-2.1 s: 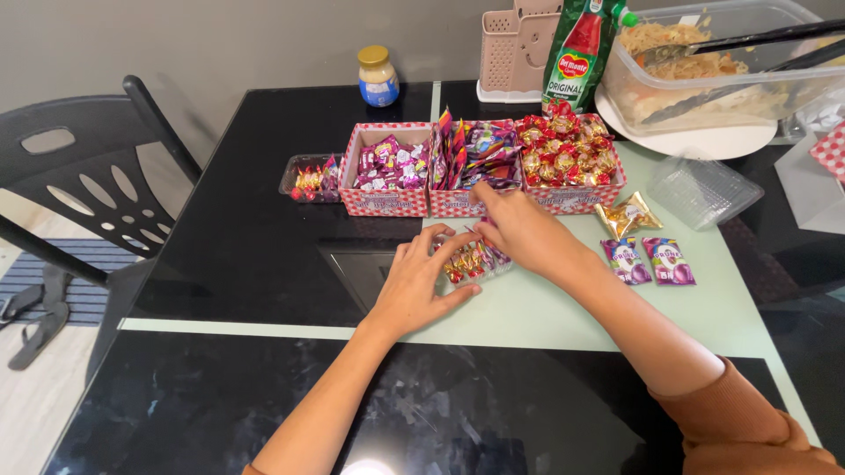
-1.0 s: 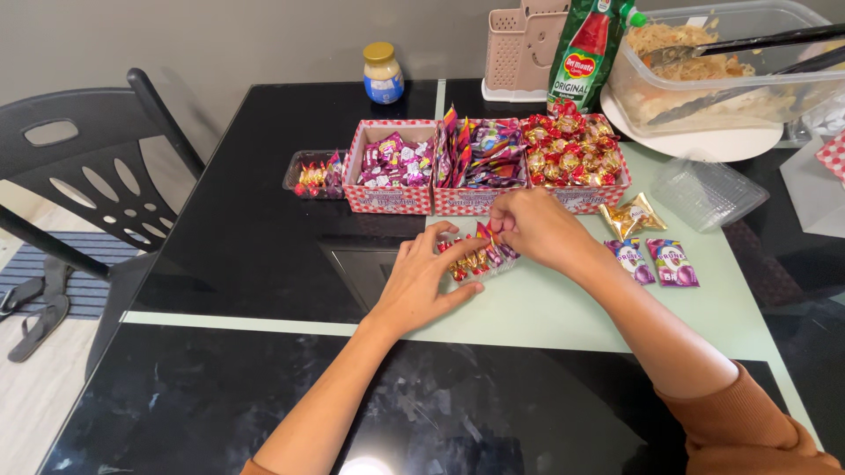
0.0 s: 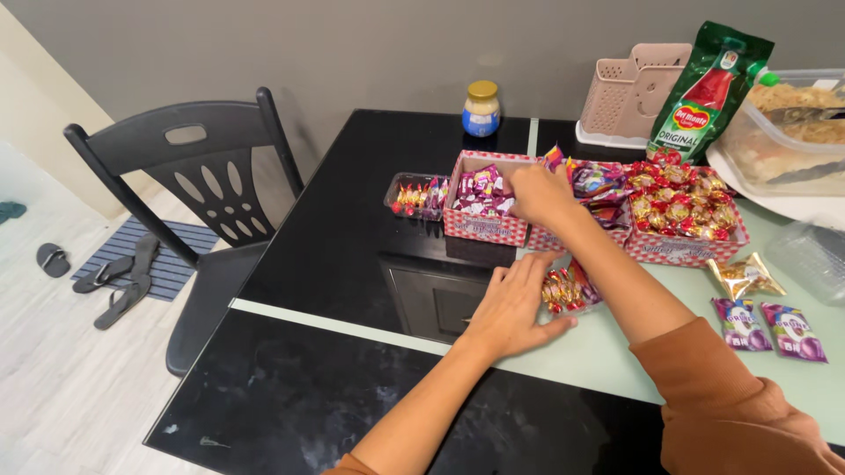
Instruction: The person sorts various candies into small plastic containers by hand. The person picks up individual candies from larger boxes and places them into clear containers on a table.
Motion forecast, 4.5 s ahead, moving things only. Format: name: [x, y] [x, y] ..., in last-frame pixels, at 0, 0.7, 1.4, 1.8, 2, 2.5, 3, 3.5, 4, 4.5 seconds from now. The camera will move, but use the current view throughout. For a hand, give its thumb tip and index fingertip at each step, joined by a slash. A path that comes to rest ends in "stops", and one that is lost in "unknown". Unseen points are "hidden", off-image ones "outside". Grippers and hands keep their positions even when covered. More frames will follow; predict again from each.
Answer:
clear plastic candy container: [568, 289] [568, 289] [563, 286] [541, 284] [483, 264] [404, 234] [392, 225] [404, 218] [405, 228] [408, 226]
purple and red candy packet: [581, 280] [581, 280] [577, 279] [559, 280] hidden hidden hidden hidden hidden hidden
small purple wrapped candy: [507, 191] [597, 269] [592, 272] [574, 279] [512, 263] hidden hidden hidden hidden hidden
left hand: [572, 326]/[555, 255] [567, 324]/[551, 249] [569, 324]/[549, 246] [537, 317]/[528, 234] [474, 298]/[474, 232] [392, 262]/[341, 198] [416, 255]/[333, 200] [434, 251]/[352, 196] [441, 249]/[374, 205] [442, 250]/[371, 193]
right hand: [516, 210]/[510, 192] [603, 277]/[610, 255] [599, 282]/[600, 262] [601, 281]/[606, 260] [597, 261]/[601, 248] [569, 277]/[571, 263] [572, 278]/[571, 264] [575, 278]/[575, 264] [565, 277]/[564, 265] [567, 274]/[565, 260]

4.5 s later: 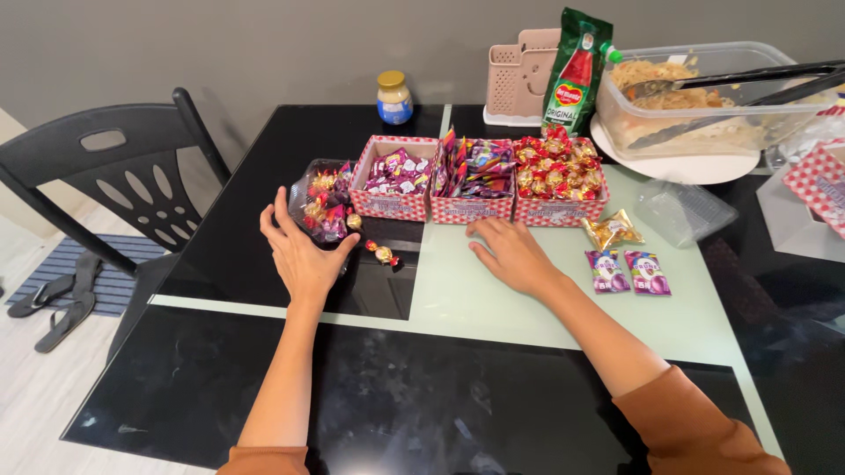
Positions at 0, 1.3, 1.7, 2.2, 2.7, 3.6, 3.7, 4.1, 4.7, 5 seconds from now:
clear plastic candy container: [323, 219] [346, 239] [387, 262] [386, 267] [349, 254] [394, 274] stops
gold and red wrapped candy: [383, 253] [402, 250] [392, 269] [379, 279] [332, 272] [387, 280] [388, 281] [383, 282] hidden hidden
gold and red wrapped candy: [354, 220] [354, 220] [354, 220] [354, 220] [377, 232] [358, 249] [361, 257] [367, 259] [379, 271] [384, 273]
left hand: [358, 238]/[277, 190] [348, 276]/[316, 233] [403, 306]/[375, 253] [390, 308]/[368, 256] [347, 302]/[322, 251] [391, 308]/[377, 239] [392, 309]/[378, 245] [390, 314]/[374, 240] [387, 290]/[377, 269] [385, 288]/[383, 272]
right hand: [473, 247]/[472, 235] [403, 262]/[399, 251] [386, 275]/[387, 261] [381, 264]/[389, 263] [394, 256]/[381, 230] [368, 249]/[362, 233] [371, 257]/[367, 246] [376, 262]/[374, 251] [392, 272]/[380, 267] [393, 274]/[382, 267]

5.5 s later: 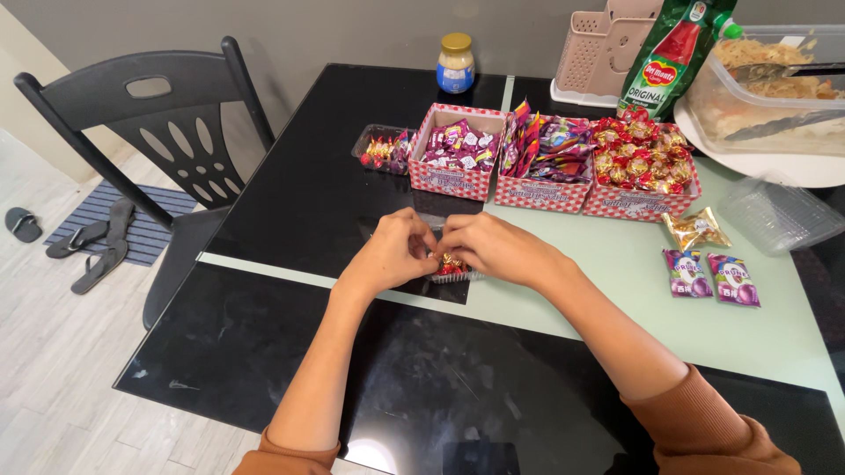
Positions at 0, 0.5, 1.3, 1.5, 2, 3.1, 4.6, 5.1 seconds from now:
clear plastic candy container: [452, 256] [451, 248] [375, 209] [349, 190] [367, 182] stops
clear plastic candy container: hidden hidden hidden hidden hidden [808, 222] [537, 265] [537, 265]
left hand: [439, 263]/[433, 250] [421, 276]/[422, 219] [387, 239]/[345, 177] [360, 216]/[305, 165] [364, 214]/[315, 156] [454, 236]/[432, 186] [670, 411]/[742, 367] outside
right hand: [452, 261]/[442, 256] [466, 220]/[460, 205] [453, 228]/[444, 196] [454, 230]/[449, 208] [452, 230]/[451, 208] [763, 228]/[763, 223] [592, 228]/[604, 199] [609, 183]/[583, 159]

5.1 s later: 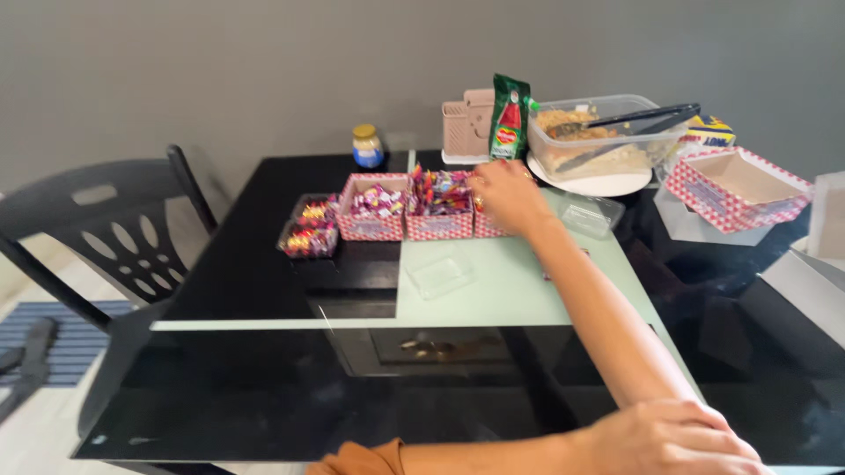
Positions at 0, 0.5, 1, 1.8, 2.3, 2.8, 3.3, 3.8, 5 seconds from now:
gold and red wrapped candy: hidden hidden hidden [512, 194] [428, 242] [422, 268] stops
left hand: [717, 470]/[756, 467] [502, 157]/[495, 148] [445, 180]/[436, 180] [439, 315]/[410, 225] [444, 289]/[412, 243] [446, 288]/[412, 242] [444, 291]/[424, 262] stops
right hand: [483, 205]/[462, 190] [404, 380]/[344, 339] outside/[371, 465] [498, 202]/[512, 199] [441, 250]/[435, 249] [428, 272]/[427, 272] [430, 273]/[432, 273] [477, 203]/[471, 192] [478, 204]/[486, 202]

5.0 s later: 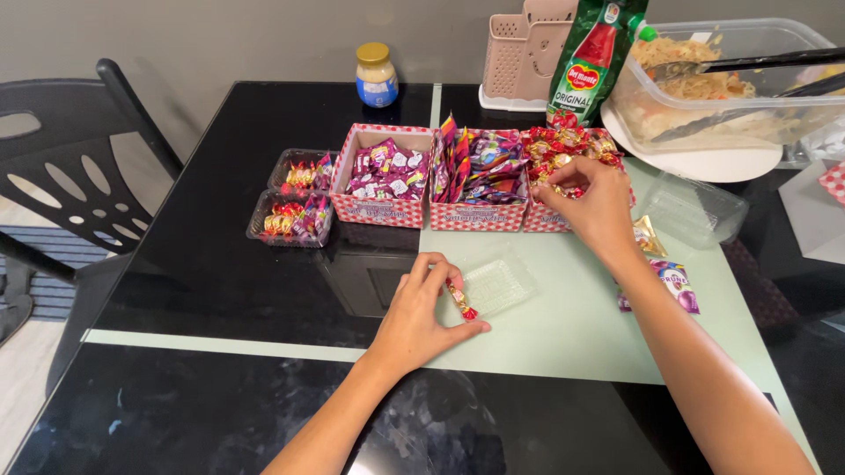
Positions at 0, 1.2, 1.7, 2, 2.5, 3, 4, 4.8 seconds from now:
gold and red wrapped candy: [554, 190] [467, 289] stops
gold and red wrapped candy: hidden hidden [559, 188] [561, 179] [474, 280] stops
gold and red wrapped candy: hidden hidden hidden hidden hidden hidden [495, 267] [488, 286]
left hand: [484, 330]/[456, 286] [481, 324]/[466, 279] [481, 323]/[464, 277] [482, 323]/[464, 277] [482, 324]/[464, 274] [483, 323]/[474, 276] [483, 325]/[472, 273] [483, 326]/[471, 269]
right hand: [540, 190]/[552, 187] [478, 286]/[478, 264] [552, 186]/[567, 184] [560, 175]/[570, 173] [480, 281]/[491, 279] [492, 286]/[497, 270] [504, 255]/[519, 249] [492, 287]/[494, 271]

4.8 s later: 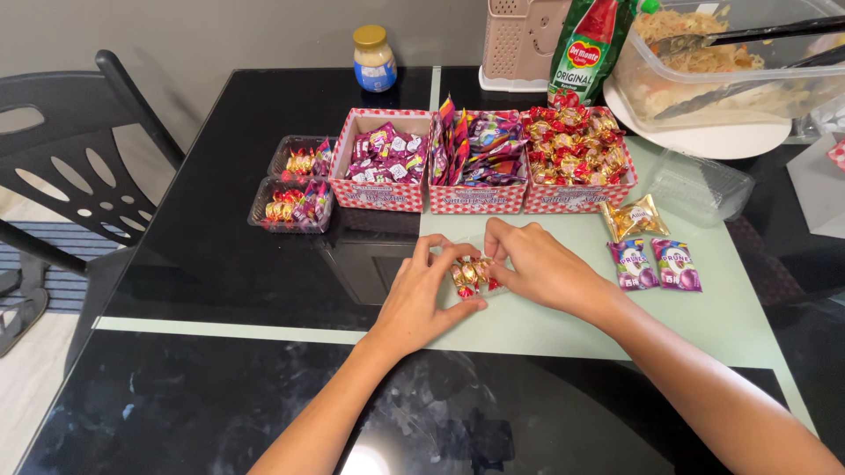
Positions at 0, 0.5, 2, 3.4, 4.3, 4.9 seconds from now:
left hand: [483, 308]/[471, 253] [481, 304]/[480, 249] [474, 296]/[472, 249] stops
right hand: [493, 270]/[494, 254] [492, 268]/[495, 238] [491, 221]/[496, 210] [488, 260]/[481, 241] [501, 226]/[504, 209] [524, 154]/[539, 130]

